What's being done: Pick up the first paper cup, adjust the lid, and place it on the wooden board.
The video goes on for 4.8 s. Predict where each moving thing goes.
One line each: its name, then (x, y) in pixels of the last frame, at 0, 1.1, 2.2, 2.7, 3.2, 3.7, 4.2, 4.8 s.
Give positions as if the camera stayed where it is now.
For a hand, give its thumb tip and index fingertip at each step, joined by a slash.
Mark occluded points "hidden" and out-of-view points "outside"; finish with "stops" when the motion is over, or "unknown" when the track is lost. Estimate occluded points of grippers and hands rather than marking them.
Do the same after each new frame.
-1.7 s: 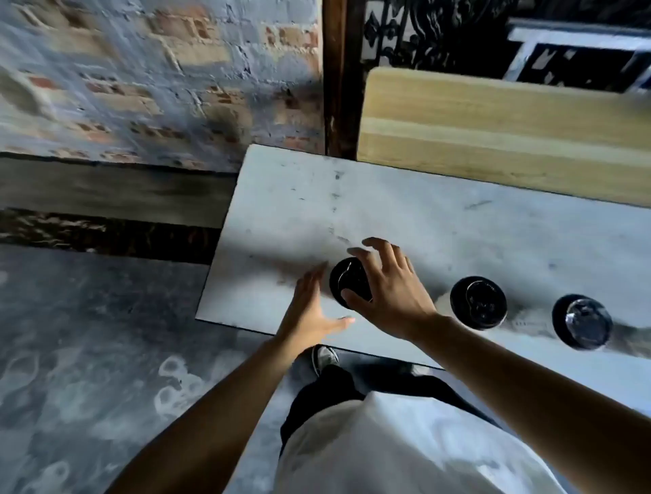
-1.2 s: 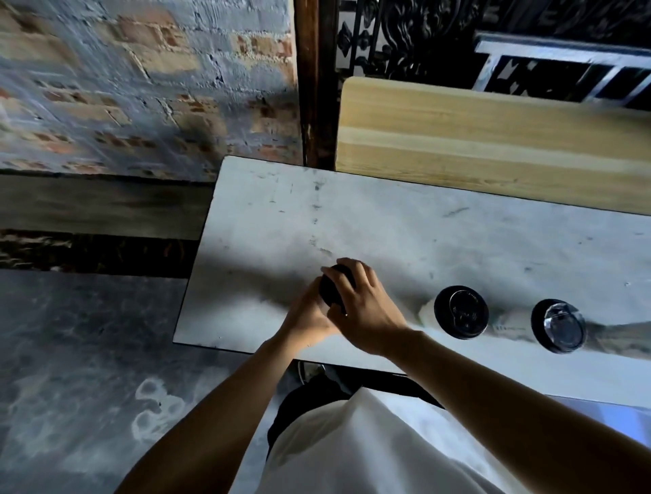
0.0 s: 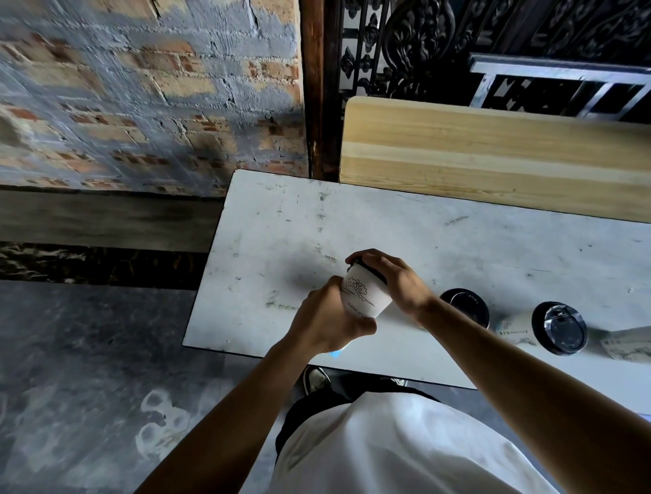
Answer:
white paper cup with black lid: (359, 299) (354, 296) (361, 303) (362, 294) (362, 286) (365, 286) (368, 288) (371, 285)
left hand: (370, 323)/(352, 295) (338, 264)/(356, 280) (331, 281)/(342, 269) (343, 280)/(339, 266) (318, 283)/(338, 265) (337, 279)/(333, 273) (333, 287)/(349, 280) (347, 292)/(349, 286)
right hand: (366, 257)/(348, 265) (386, 253)/(361, 250) (372, 281)/(368, 265) (391, 284)/(379, 253) (379, 285)/(380, 255) (385, 286)/(383, 254) (385, 290)/(383, 260) (391, 286)/(390, 258)

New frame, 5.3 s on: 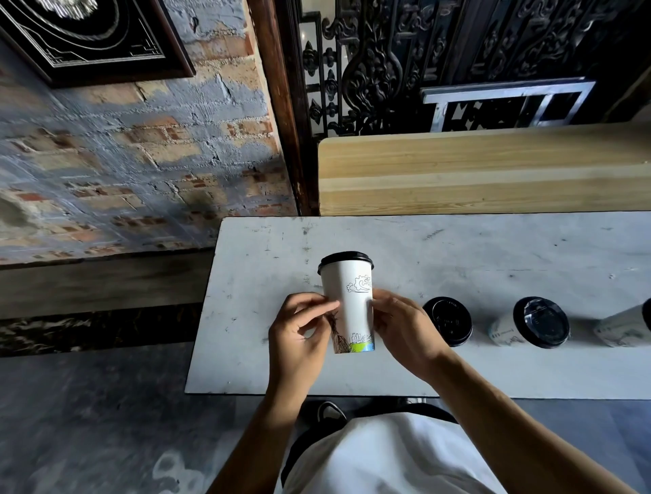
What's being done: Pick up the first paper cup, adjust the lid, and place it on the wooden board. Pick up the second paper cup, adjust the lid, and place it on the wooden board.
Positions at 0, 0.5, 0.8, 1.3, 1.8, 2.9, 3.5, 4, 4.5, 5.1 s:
white paper cup with black lid: (349, 301) (344, 299) (339, 296) (335, 296) (330, 273) (330, 165) stops
white paper cup with black lid: (445, 322) (445, 322) (445, 322) (445, 322) (445, 322) (445, 322) (445, 322) (445, 322) (438, 322) (475, 285)
left hand: (320, 317)/(335, 302) (325, 313)/(321, 303) (317, 315)/(317, 296) (324, 316)/(315, 301) (332, 303)/(314, 281) (330, 186)/(324, 169) (329, 197)/(304, 174) (355, 271)/(350, 244) (432, 351)/(429, 315) (469, 313)/(460, 269)
right hand: (372, 306)/(351, 300) (363, 309)/(360, 282) (363, 307)/(361, 280) (355, 308)/(352, 291) (334, 303)/(338, 278) (334, 185)/(338, 168) (348, 191)/(356, 165) (394, 231)/(401, 215) (429, 339)/(439, 309) (481, 269)/(469, 247)

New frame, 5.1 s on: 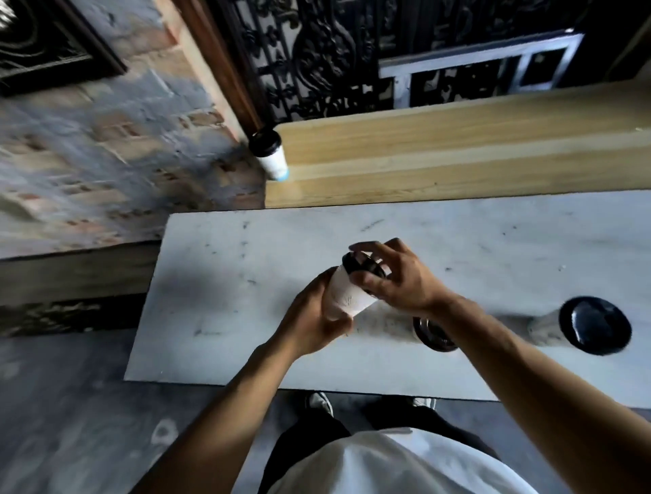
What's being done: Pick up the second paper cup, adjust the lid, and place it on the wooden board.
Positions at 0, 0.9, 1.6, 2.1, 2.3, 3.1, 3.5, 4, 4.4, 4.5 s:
white paper cup with black lid: (353, 288) (347, 280) (323, 270) (334, 275) (332, 275) (330, 261) stops
left hand: (347, 317)/(347, 271) (357, 313)/(335, 269) (301, 244)/(321, 245) (312, 249)/(331, 254) (305, 252)/(302, 246) (316, 259)/(308, 242) (294, 270)/(304, 251) (311, 265)/(305, 257) (300, 272)/(309, 256) (300, 270)/(306, 258)
right hand: (354, 273)/(352, 248) (362, 233)/(335, 238) (348, 249)/(343, 220) (352, 259)/(337, 237) (348, 259)/(342, 240) (364, 253)/(359, 220) (351, 260)/(339, 243) (355, 264)/(355, 235) (355, 266)/(347, 236) (366, 266)/(353, 235)

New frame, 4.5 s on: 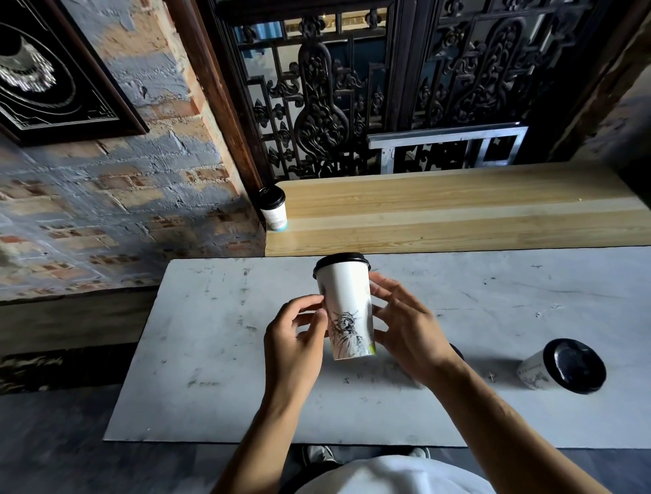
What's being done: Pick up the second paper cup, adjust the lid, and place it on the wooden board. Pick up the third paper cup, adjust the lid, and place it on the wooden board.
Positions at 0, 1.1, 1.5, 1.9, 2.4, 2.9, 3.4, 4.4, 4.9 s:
white paper cup with black lid: (346, 306) (344, 293) (350, 290) (358, 278) (340, 228) (337, 200) (337, 203) (349, 205) (349, 205)
white paper cup with black lid: (448, 359) (448, 359) (448, 359) (448, 359) hidden hidden hidden (465, 366) (568, 386)
left hand: (317, 313)/(325, 301) (326, 307)/(322, 301) (328, 304)/(327, 296) (338, 301)/(338, 285) (340, 247)/(331, 239) (332, 220)/(327, 206) (337, 224)/(321, 210) (441, 404)/(434, 367) (502, 397)/(465, 358)
right hand: (378, 309)/(364, 281) (368, 306)/(364, 275) (371, 304)/(368, 277) (371, 292)/(370, 263) (347, 253)/(345, 241) (343, 217)/(346, 200) (342, 226)/(348, 205) (454, 397)/(444, 360) (508, 338)/(471, 320)

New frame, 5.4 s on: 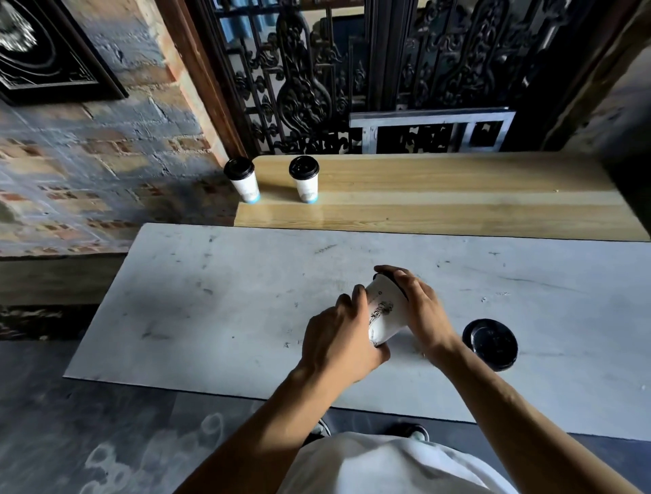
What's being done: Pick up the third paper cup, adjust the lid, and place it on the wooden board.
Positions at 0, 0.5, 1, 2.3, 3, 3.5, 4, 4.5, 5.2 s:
white paper cup with black lid: (380, 313) (362, 296) (361, 291) (374, 283) (376, 283) (379, 282) (375, 279) (376, 273) (375, 273)
left hand: (381, 340)/(360, 298) (364, 276)/(354, 277) (340, 268)/(358, 282) (344, 289)/(351, 271) (347, 288)/(352, 276) (351, 286)/(356, 278) (341, 294)/(354, 276) (353, 283)/(350, 277) (354, 286)/(349, 276)
right hand: (398, 273)/(373, 272) (401, 265)/(381, 252) (378, 291)/(364, 261) (394, 282)/(397, 257) (400, 287)/(392, 265) (399, 284)/(392, 262) (396, 288)/(390, 268) (399, 286)/(390, 262) (395, 296)/(392, 264)

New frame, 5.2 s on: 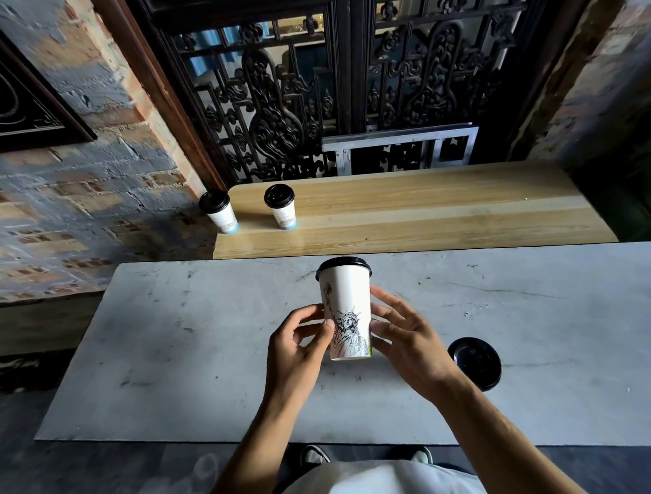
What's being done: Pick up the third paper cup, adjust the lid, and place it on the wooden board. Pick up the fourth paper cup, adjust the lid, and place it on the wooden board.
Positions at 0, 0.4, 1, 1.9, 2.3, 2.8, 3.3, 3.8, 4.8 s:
white paper cup with black lid: (347, 308) (335, 306) (334, 238) (342, 205) stops
white paper cup with black lid: (470, 364) (470, 364) (470, 364) (470, 364) (470, 364) (470, 364) (474, 361) (494, 340) (452, 316)
left hand: (329, 321)/(324, 310) (313, 324)/(316, 307) (335, 254)/(320, 239) (333, 233)/(327, 218) (337, 257)/(324, 236) (417, 378)/(415, 334) (480, 389)/(468, 355) (513, 368)/(480, 314) (442, 290)/(456, 293)
right hand: (371, 327)/(367, 293) (356, 325)/(352, 299) (341, 269)/(347, 249) (349, 227)/(353, 203) (372, 244)/(378, 220) (453, 335)/(463, 303) (497, 378)/(486, 332) (525, 295)/(498, 306) (482, 295)/(465, 268)

